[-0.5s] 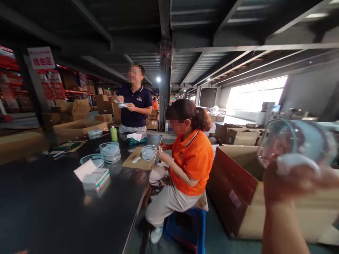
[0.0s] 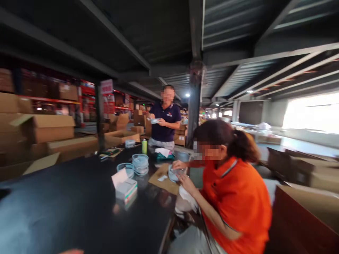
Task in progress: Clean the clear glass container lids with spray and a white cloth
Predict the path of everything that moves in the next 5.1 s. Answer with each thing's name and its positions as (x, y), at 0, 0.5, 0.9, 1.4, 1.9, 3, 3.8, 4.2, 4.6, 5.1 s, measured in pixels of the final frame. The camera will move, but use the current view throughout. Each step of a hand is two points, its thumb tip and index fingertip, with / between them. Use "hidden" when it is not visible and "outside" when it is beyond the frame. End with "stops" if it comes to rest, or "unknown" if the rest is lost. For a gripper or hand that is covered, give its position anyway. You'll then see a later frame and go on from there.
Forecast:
white cloth: hidden (91, 220) (16, 245) (53, 224) (59, 213) (44, 221) (19, 232) (35, 230) (43, 220) (43, 217)

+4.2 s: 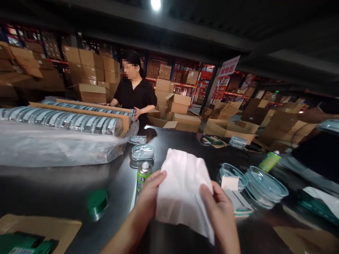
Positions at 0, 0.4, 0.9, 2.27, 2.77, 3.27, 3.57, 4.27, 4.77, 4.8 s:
white cloth: (184, 192) (189, 189) (188, 185) (151, 191) (171, 194) (189, 198) (184, 182) (180, 191) (196, 177) (197, 177)
left hand: (168, 171)/(169, 171) (161, 167)/(155, 154) (163, 172)/(166, 166) (153, 172)/(148, 185) unknown
right hand: (200, 184)/(199, 185) (220, 183)/(225, 173) (213, 188)/(216, 182) unknown

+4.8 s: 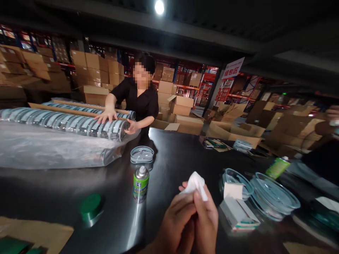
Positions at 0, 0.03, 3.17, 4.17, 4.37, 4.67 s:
white cloth: (195, 186) (196, 186) hidden (185, 221) stops
clear glass container with blue-rimmed lid: (142, 154) (142, 154) (170, 219) (167, 223) stops
left hand: (195, 220)/(204, 200) (196, 221)/(206, 203) (163, 216)/(168, 215) (167, 209)/(171, 211) (166, 208)/(170, 208) (167, 211)/(171, 212)

